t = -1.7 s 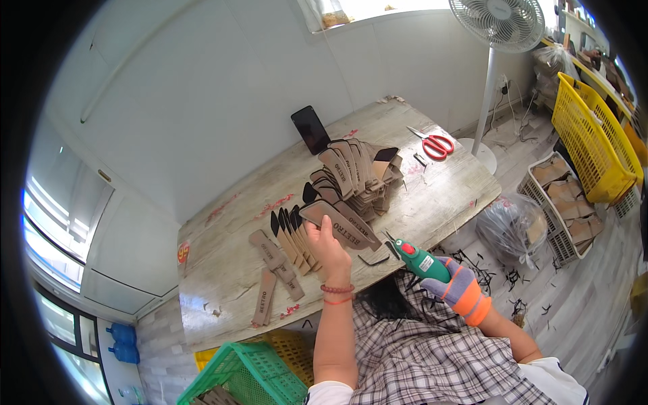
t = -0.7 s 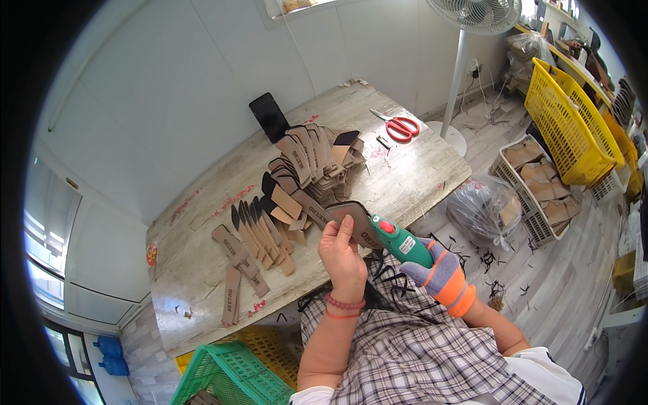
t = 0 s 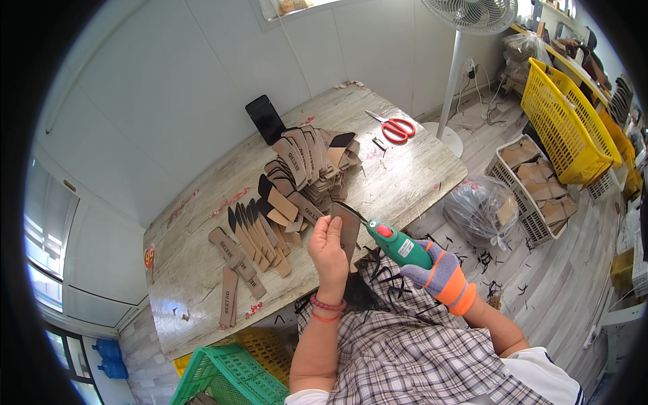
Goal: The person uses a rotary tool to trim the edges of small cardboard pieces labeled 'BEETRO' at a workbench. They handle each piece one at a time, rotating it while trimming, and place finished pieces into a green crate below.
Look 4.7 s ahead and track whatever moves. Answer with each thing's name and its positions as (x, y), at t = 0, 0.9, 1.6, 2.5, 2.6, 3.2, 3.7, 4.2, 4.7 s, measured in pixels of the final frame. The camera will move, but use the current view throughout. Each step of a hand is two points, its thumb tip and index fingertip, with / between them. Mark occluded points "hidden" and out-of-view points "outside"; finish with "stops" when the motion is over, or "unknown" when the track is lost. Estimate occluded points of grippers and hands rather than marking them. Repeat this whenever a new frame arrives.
brown BEETRO piece: (346, 231) (354, 238) (327, 258) (229, 294) stops
brown BEETRO piece: (229, 250) (229, 250) (229, 250) (228, 226) (226, 224) (284, 211) (284, 211) (342, 230) (365, 236)
left hand: (336, 218)/(343, 219) (353, 229)/(350, 232) (331, 247)/(323, 251) (231, 227)/(227, 230) (230, 226)/(223, 227) (288, 216)/(272, 206) (286, 212)/(275, 208) (323, 219)/(320, 222) (349, 224)/(349, 226)
right hand: (400, 272)/(407, 247) (404, 269)/(408, 245) (396, 280)/(400, 254) (406, 280)/(409, 261) (407, 280)/(410, 261) (407, 280)/(411, 261) (398, 282)/(404, 260) (395, 275)/(404, 251) (404, 271)/(409, 251)

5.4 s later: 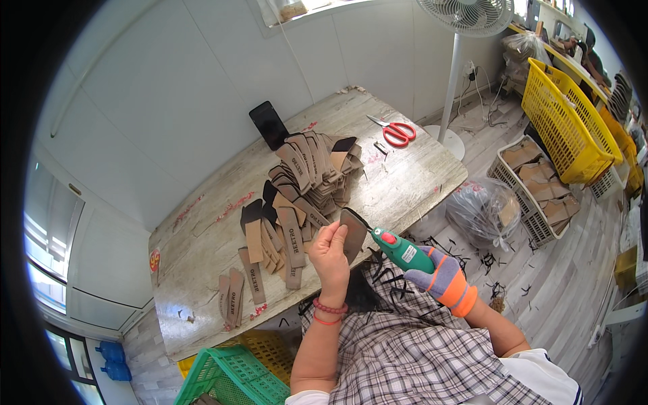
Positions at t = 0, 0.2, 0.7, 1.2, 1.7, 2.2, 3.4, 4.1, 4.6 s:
green electric trimming tool: (402, 251) (403, 250) (405, 247) (406, 250) (392, 261) (389, 259) (381, 256) (398, 247) (398, 247)
brown BEETRO piece: (352, 234) (358, 235) (360, 242) (350, 240) (336, 252) (279, 261) (225, 302) stops
brown BEETRO piece: (252, 276) (252, 276) (252, 276) (252, 276) (252, 276) (252, 276) (314, 243) (357, 236) (355, 243)
left hand: (343, 227)/(344, 222) (349, 231)/(351, 226) (354, 233)/(357, 228) (348, 228)/(348, 227) (334, 240)/(332, 242) (288, 253)/(290, 255) (294, 229)/(294, 230) (336, 224)/(337, 226) (341, 228)/(342, 229)
right hand: (405, 276)/(411, 252) (404, 274)/(411, 252) (408, 271)/(414, 250) (411, 275)/(414, 251) (398, 284)/(402, 259) (392, 282)/(398, 259) (382, 280)/(391, 257) (398, 271)/(405, 249) (400, 271)/(405, 250)

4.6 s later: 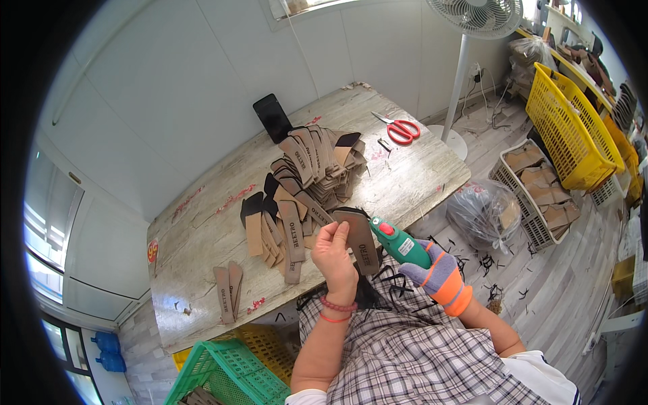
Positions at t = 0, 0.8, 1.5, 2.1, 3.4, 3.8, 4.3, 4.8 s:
brown BEETRO piece: (358, 238) (358, 237) (346, 235) (231, 273) (225, 292) stops
brown BEETRO piece: (253, 228) (253, 228) (253, 228) (253, 228) (355, 224) (369, 230) (358, 232) (363, 232)
left hand: (343, 223)/(343, 224) (348, 227)/(350, 222) (346, 224)/(344, 224) (228, 252)/(226, 255) (333, 212)/(334, 212) (349, 216)/(349, 218) (347, 217)/(349, 213) (355, 222)/(357, 219)

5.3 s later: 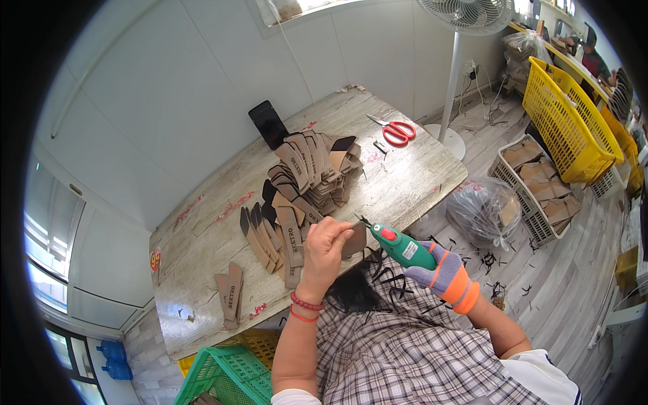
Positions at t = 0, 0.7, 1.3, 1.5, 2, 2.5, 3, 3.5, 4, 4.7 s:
green electric trimming tool: (403, 247) (396, 253) (395, 259) (396, 262) (382, 252) (392, 247) (396, 245) (394, 248) (396, 248) (390, 252)
brown BEETRO piece: (351, 240) (345, 246) (231, 291) stops
brown BEETRO piece: (251, 238) (251, 238) (251, 238) (235, 229) (316, 243) (349, 237) (350, 246) (347, 237) (346, 243) (334, 248)
left hand: (350, 232)/(350, 230) (346, 235)/(341, 234) (244, 230)/(237, 233) (241, 228)/(242, 232) (304, 222)/(305, 221) (333, 222)/(333, 223) (342, 227)/(345, 225) (340, 227)/(344, 224) (345, 234)/(343, 233) (333, 236)/(328, 236)
right hand: (405, 273)/(410, 249) (401, 279)/(407, 252) (401, 280)/(406, 261) (400, 283)/(406, 263) (385, 276)/(394, 254) (393, 272)/(401, 251) (398, 271)/(404, 250) (397, 273)/(403, 247) (398, 274)/(405, 249) (393, 279)/(400, 252)

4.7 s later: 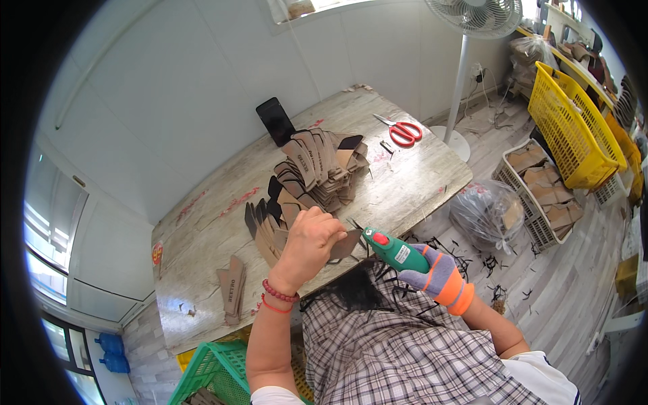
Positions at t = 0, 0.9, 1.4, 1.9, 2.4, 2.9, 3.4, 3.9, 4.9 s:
brown BEETRO piece: (342, 244) (231, 290) (231, 290) (231, 290) (231, 290) (231, 290) (231, 290) (231, 290) hidden
brown BEETRO piece: (258, 235) (246, 232) (343, 233) (366, 234) (355, 231) (360, 235) (354, 239) (340, 236) (234, 287)
brown BEETRO piece: hidden hidden (258, 231) (258, 231) (258, 231) (258, 231) (258, 231) (258, 231) (245, 218)
left hand: (339, 232)/(334, 233) (244, 231)/(245, 235) (316, 217)/(319, 215) (343, 220)/(346, 219) (341, 220)/(345, 216) (351, 227)/(355, 225) (350, 228)/(349, 226) (348, 226)/(346, 226) (249, 222)/(244, 222)

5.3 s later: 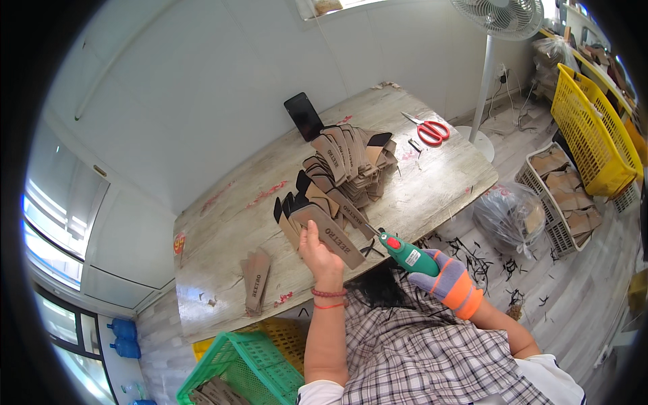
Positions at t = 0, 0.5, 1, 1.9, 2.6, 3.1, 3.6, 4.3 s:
green electric trimming tool: (408, 255) (420, 248) (428, 243) (426, 246) (428, 249) (420, 255) (420, 257) (416, 260)
brown BEETRO piece: (329, 234) (378, 228) (394, 238) (387, 240) (372, 238) (317, 239) (252, 281) (252, 281)
brown BEETRO piece: (286, 225) (286, 225) (286, 225) (286, 225) (286, 225) (286, 225) (286, 225) (267, 210)
left hand: (312, 224)/(314, 218) (362, 216)/(362, 216) (381, 225)/(382, 224) (383, 232)/(388, 230) (374, 229)/(373, 227) (312, 231)/(316, 232) (279, 218)/(266, 218) (274, 219)/(269, 218)
right hand: (410, 280)/(420, 256) (419, 272)/(431, 252) (427, 267)/(435, 246) (427, 270)/(433, 247) (430, 276)/(437, 250) (422, 278)/(429, 253) (423, 281)/(431, 259) (418, 283)/(427, 260)

